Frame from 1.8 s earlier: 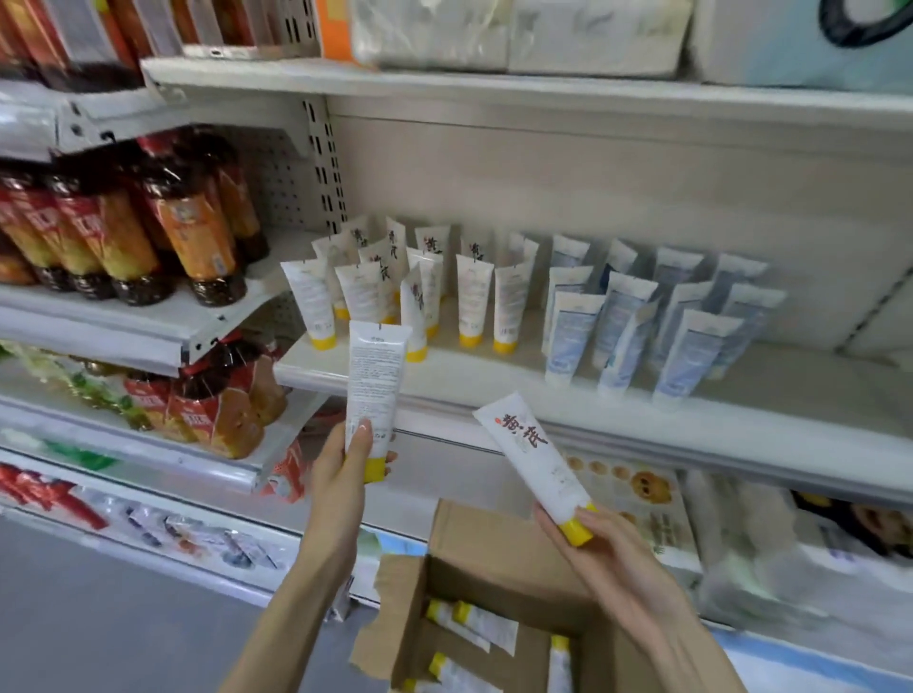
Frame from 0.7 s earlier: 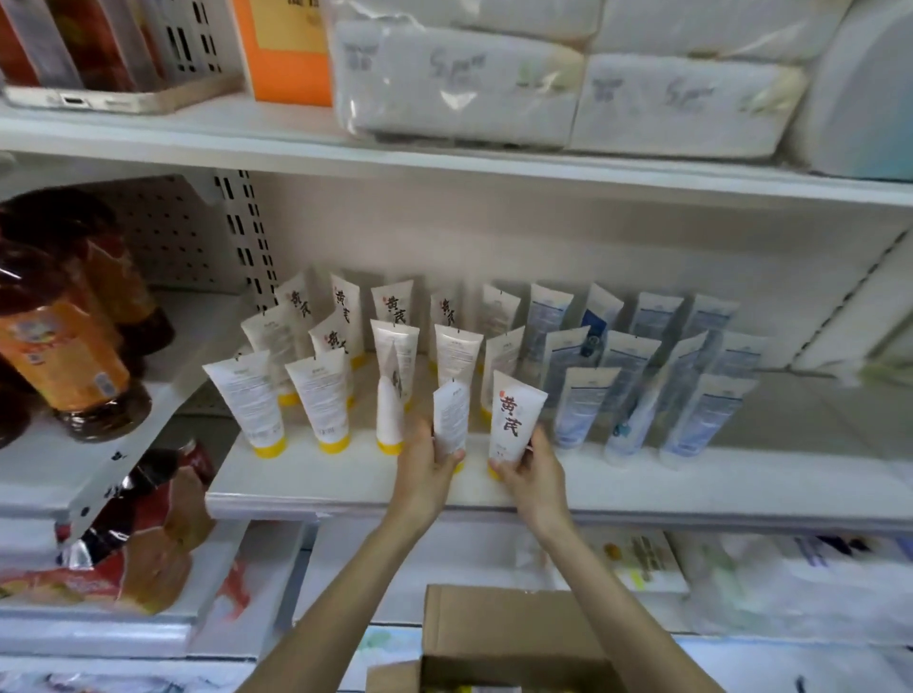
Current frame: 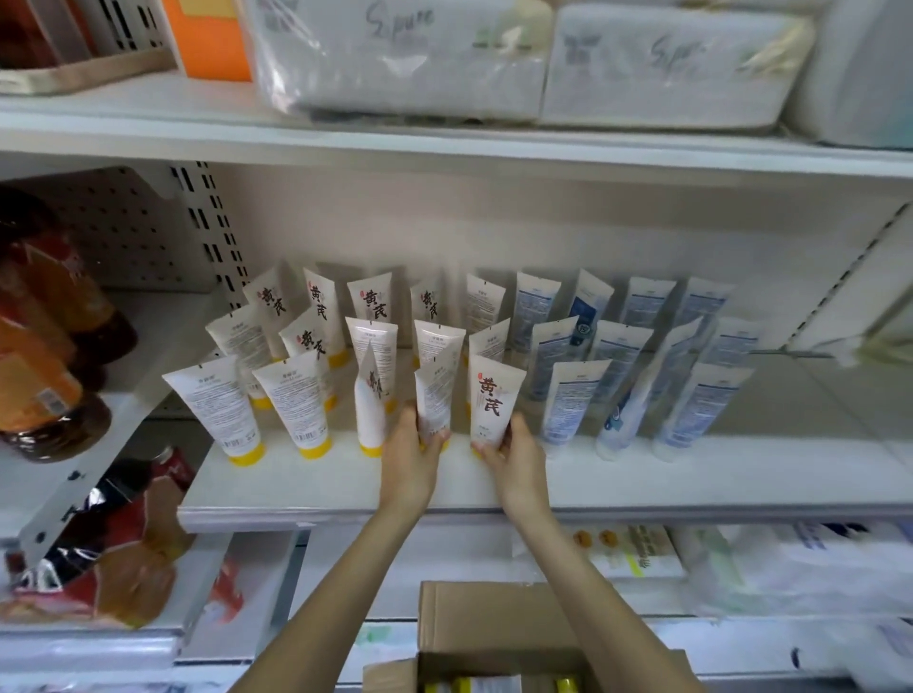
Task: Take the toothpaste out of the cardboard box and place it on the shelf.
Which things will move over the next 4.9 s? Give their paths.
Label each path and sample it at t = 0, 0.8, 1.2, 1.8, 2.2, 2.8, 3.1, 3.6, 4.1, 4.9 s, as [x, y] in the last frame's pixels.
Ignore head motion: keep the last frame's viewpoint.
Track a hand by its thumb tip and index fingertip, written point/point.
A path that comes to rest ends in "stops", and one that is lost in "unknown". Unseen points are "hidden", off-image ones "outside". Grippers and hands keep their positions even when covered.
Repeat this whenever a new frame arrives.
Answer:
left hand: [446, 428]/[433, 415] [483, 592]/[467, 557] outside outside outside outside outside outside outside outside
right hand: [473, 441]/[489, 421] [534, 594]/[535, 553] outside outside outside outside outside outside outside outside

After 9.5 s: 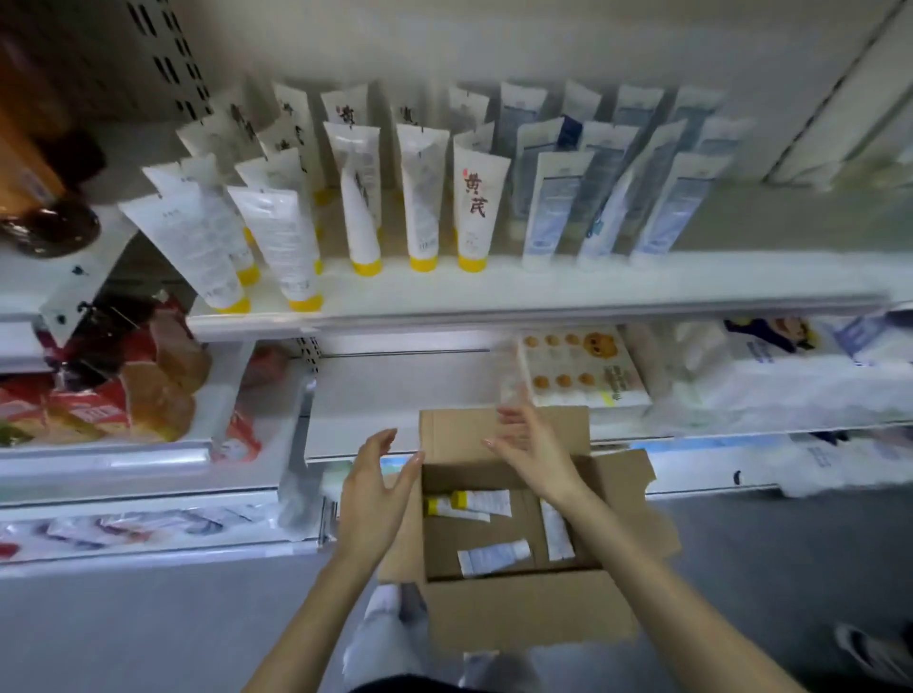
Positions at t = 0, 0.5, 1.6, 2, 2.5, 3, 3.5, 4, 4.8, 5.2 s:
blue and white tube: [494, 557] [494, 557] [496, 571] [495, 542] [420, 520] [384, 539] [387, 538] [383, 542] [376, 475] [227, 388]
white tube with yellow cap: [482, 502] [482, 502] [482, 502] [482, 502] [482, 502] [482, 502] [481, 503] [469, 510] [480, 449] [421, 255]
left hand: [415, 454]/[396, 431] [443, 547]/[408, 525] [442, 530]/[414, 507] [444, 520]/[429, 497] [421, 508]/[425, 501] [382, 522]/[392, 516] [386, 520]/[393, 514] [389, 524]/[388, 518] [406, 488]/[391, 446] [253, 398]/[265, 363]
right hand: [481, 440]/[495, 410] [532, 548]/[542, 539] [506, 574]/[514, 557] [506, 542]/[513, 546] [451, 538]/[442, 537] [457, 505]/[456, 514] [454, 493]/[453, 502] [459, 511]/[456, 516] [463, 530]/[472, 473] [382, 335]/[399, 274]

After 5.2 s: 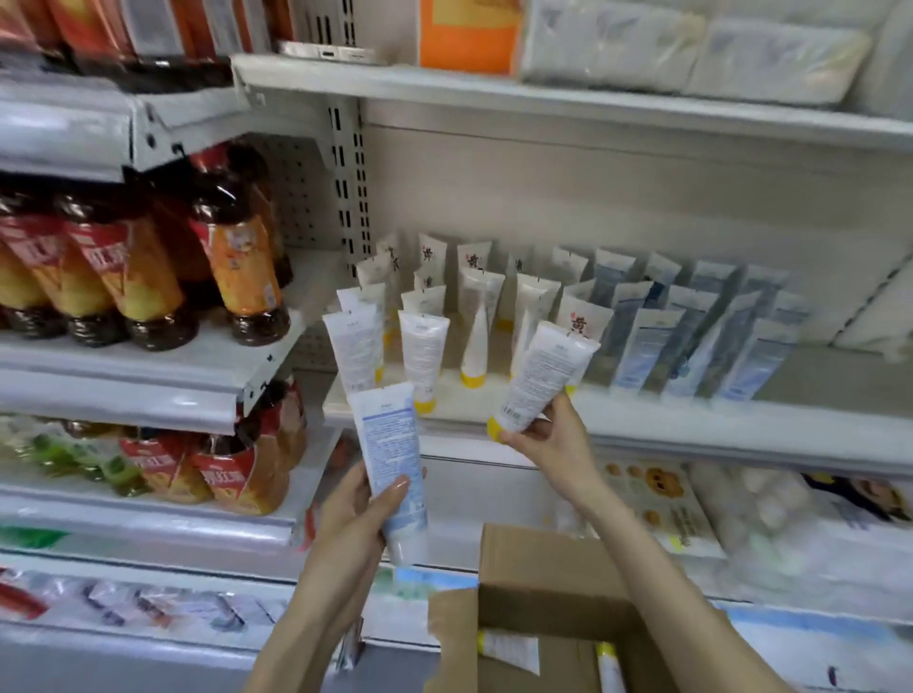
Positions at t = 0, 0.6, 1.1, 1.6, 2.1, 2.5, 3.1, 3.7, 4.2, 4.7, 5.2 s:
blue and white tube: [391, 469] [370, 461] [397, 452] [513, 424] [783, 427] [839, 388] [797, 365] [784, 363] [798, 372] stops
white tube with yellow cap: [542, 377] [481, 357] [480, 361] [472, 363] stops
left hand: [422, 480]/[408, 451] [385, 473]/[384, 440] [409, 460]/[408, 428] [529, 436]/[525, 400] [726, 414]/[730, 407] [723, 439]/[693, 433] [717, 442]/[693, 422] [726, 444]/[692, 423] [732, 453]/[700, 421] [573, 557]/[561, 534] [490, 669]/[471, 640]
right hand: [498, 440]/[519, 390] [462, 403]/[482, 365] [461, 405]/[477, 364] [540, 456]/[530, 441] [769, 477]/[769, 445] [818, 421]/[823, 401] [781, 402]/[794, 380] [774, 396]/[773, 387] [827, 431]/[818, 404] [642, 594]/[636, 572] [591, 692]/outside

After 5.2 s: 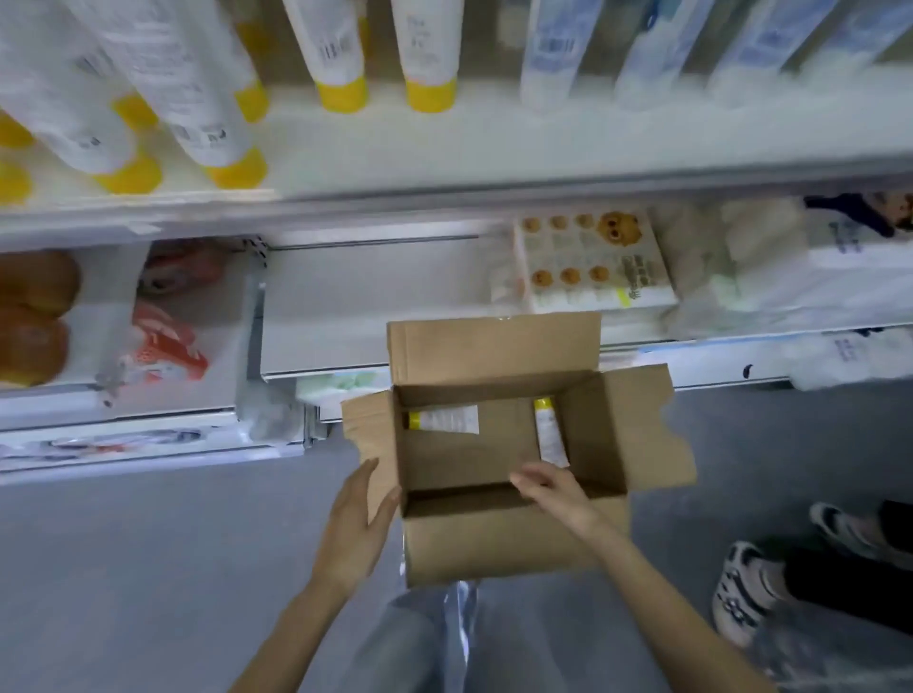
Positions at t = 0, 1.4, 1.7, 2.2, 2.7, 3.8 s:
white tube with yellow cap: [444, 420] [442, 423] [459, 435] [470, 439] [421, 423] [414, 427]
white tube with yellow cap: [549, 432] [549, 432] [549, 432] [549, 432] [547, 436] [509, 449]
left hand: [393, 487]/[375, 457] [407, 440]/[381, 412] [427, 443]/[411, 410] [471, 447]/[462, 444] [413, 430]/[418, 424] [405, 431]/[412, 428]
right hand: [508, 478]/[513, 475] [449, 427]/[461, 423] [470, 436]/[481, 426] [532, 423]/[530, 422] [524, 430]/[539, 426] [513, 429]/[521, 425]

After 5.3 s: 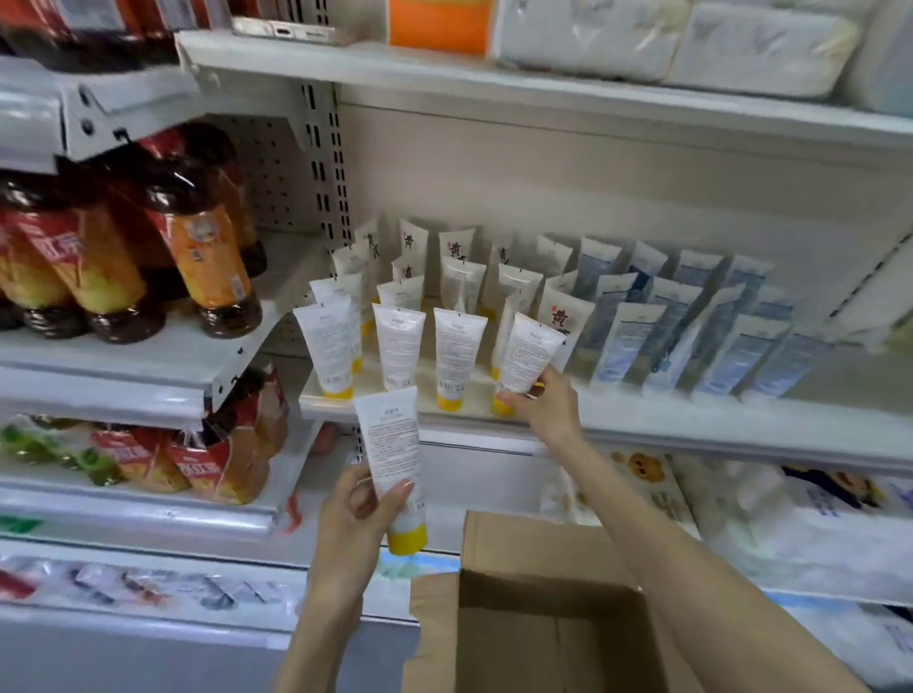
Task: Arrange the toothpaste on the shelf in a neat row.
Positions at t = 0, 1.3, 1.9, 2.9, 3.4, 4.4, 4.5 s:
white tube with yellow cap: [394, 466] [589, 399] [568, 366] stops
left hand: [405, 489]/[394, 469] [553, 437]/[538, 410] [529, 442]/[480, 398] [473, 426]/[456, 390] [341, 280]/[350, 255] [347, 198]/[336, 217] [353, 204]/[340, 217]
right hand: [498, 396]/[516, 368] [581, 391]/[594, 369] [566, 358]/[579, 339] [598, 384]/[619, 349] [580, 349]/[591, 328] [434, 218]/[431, 219] [433, 214]/[429, 214]

